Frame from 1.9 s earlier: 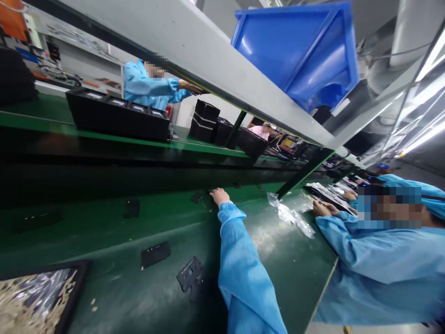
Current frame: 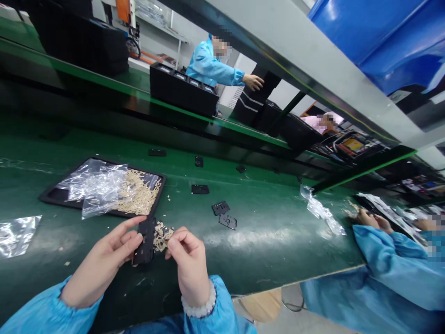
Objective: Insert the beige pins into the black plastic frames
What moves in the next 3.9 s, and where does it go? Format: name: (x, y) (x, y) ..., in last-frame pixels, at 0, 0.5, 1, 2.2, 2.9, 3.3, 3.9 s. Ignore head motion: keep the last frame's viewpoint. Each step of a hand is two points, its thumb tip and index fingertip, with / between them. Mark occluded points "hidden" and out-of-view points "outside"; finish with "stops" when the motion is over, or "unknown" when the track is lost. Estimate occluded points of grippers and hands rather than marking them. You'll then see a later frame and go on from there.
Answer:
black plastic frame: (144, 241) (149, 250) (129, 246) (136, 247) (130, 249) (130, 248) (136, 247)
small beige pin: (167, 247) (159, 254) (138, 262) (155, 254) (132, 270) (133, 271) (140, 269)
left hand: (144, 229)/(148, 220) (146, 249)/(147, 245) (144, 237)/(135, 234) (148, 233)/(143, 236) (148, 238)/(135, 238) (149, 237)/(135, 237) (139, 250)/(125, 252)
right hand: (165, 241)/(168, 254) (162, 251)/(162, 261) (136, 259)/(145, 267) (153, 248)/(159, 261) (133, 270)/(141, 278) (133, 271)/(142, 280) (136, 263)/(148, 274)

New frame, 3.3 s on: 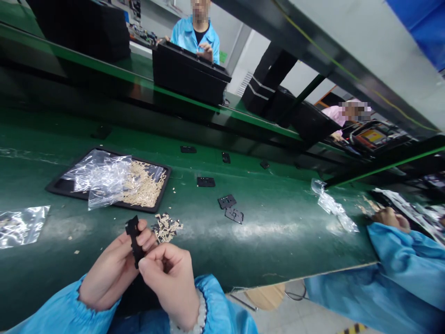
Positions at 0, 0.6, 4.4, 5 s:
black plastic frame: (135, 241) (141, 240) (138, 236) (149, 243)
small beige pin: (138, 264) (145, 263) (144, 253) hidden
left hand: (154, 231)/(140, 230) (144, 244)/(131, 244) (138, 246)/(130, 233) (153, 242)/(151, 244)
right hand: (138, 265)/(148, 273) (141, 257)/(154, 268) (151, 278)/(138, 281) (154, 248)/(154, 251)

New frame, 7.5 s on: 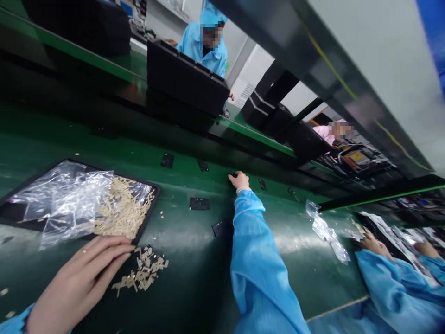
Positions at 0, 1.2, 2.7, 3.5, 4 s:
black plastic frame: (235, 175) (193, 231) stops
small beige pin: hidden hidden (127, 291) (107, 256) (114, 270)
left hand: (124, 261)/(133, 250) (149, 261)/(148, 255) (125, 301)/(125, 297) (103, 261)/(103, 256) (112, 282)/(115, 272)
right hand: (229, 175)/(233, 172) (154, 272)/(151, 266) (133, 293)/(119, 295) (138, 218)/(129, 216) (115, 276)/(110, 272)

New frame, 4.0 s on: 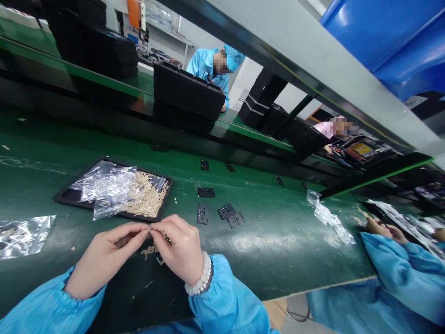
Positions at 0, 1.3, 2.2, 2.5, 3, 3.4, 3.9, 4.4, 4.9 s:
black plastic frame: (159, 148) (159, 148) (188, 160) (198, 220) (154, 283) (146, 279) (144, 278) (148, 274) (148, 270)
small beige pin: (150, 227) (156, 220) (184, 226) (195, 228) (163, 278) (139, 292) (140, 284) (143, 281) (143, 282)
left hand: (150, 233)/(149, 231) (156, 225)/(156, 227) (182, 164)/(184, 163) (154, 223)/(179, 219) (153, 247)/(146, 255) (149, 246)/(138, 256) (152, 248)/(140, 253) stops
right hand: (152, 228)/(147, 229) (154, 219)/(160, 224) (203, 209)/(204, 218) (200, 227)/(193, 233) (170, 278)/(164, 279) (141, 288)/(144, 296) (139, 283)/(147, 290) (144, 280)/(150, 287) (143, 280)/(149, 287)

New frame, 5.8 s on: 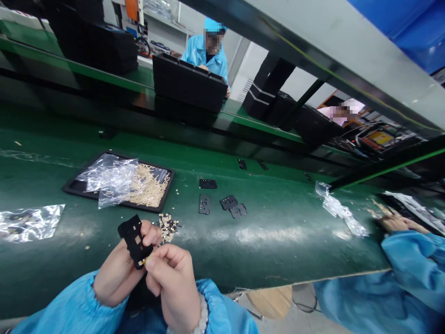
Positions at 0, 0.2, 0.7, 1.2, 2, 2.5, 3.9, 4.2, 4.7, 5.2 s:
small beige pin: (143, 262) (143, 262) (144, 263) (144, 263) (145, 267) (150, 265) (155, 261) (155, 259) (153, 260) (145, 258)
left hand: (155, 234)/(139, 239) (155, 234)/(140, 239) (156, 234)/(138, 240) (156, 233)/(141, 239) (160, 238)/(145, 241) (141, 249)/(142, 238) (146, 258)/(130, 252) unknown
right hand: (143, 259)/(149, 266) (142, 259)/(148, 266) (143, 260)/(151, 268) (149, 261)/(150, 268) (148, 270)/(151, 274) (154, 265)/(155, 272) (156, 262)/(160, 272) (155, 260)/(160, 269) (160, 260)/(151, 272) (161, 276)/(152, 270)

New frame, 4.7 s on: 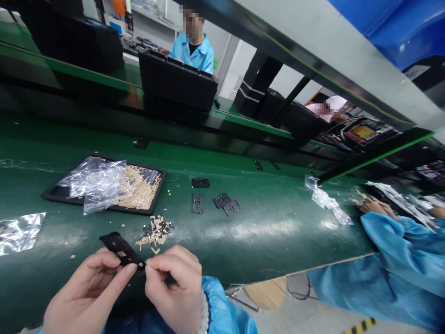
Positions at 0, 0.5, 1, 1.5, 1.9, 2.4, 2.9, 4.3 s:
black plastic frame: (128, 246) (128, 244) (145, 248) (148, 258) (148, 258) (150, 260) (150, 262) (214, 148)
right hand: (149, 264)/(141, 277) (149, 281)/(141, 275) (148, 256)/(148, 252) (148, 280)/(161, 268) (146, 283)/(162, 271) (142, 285)/(163, 277) (141, 284)/(166, 281) (194, 162)/(195, 166)

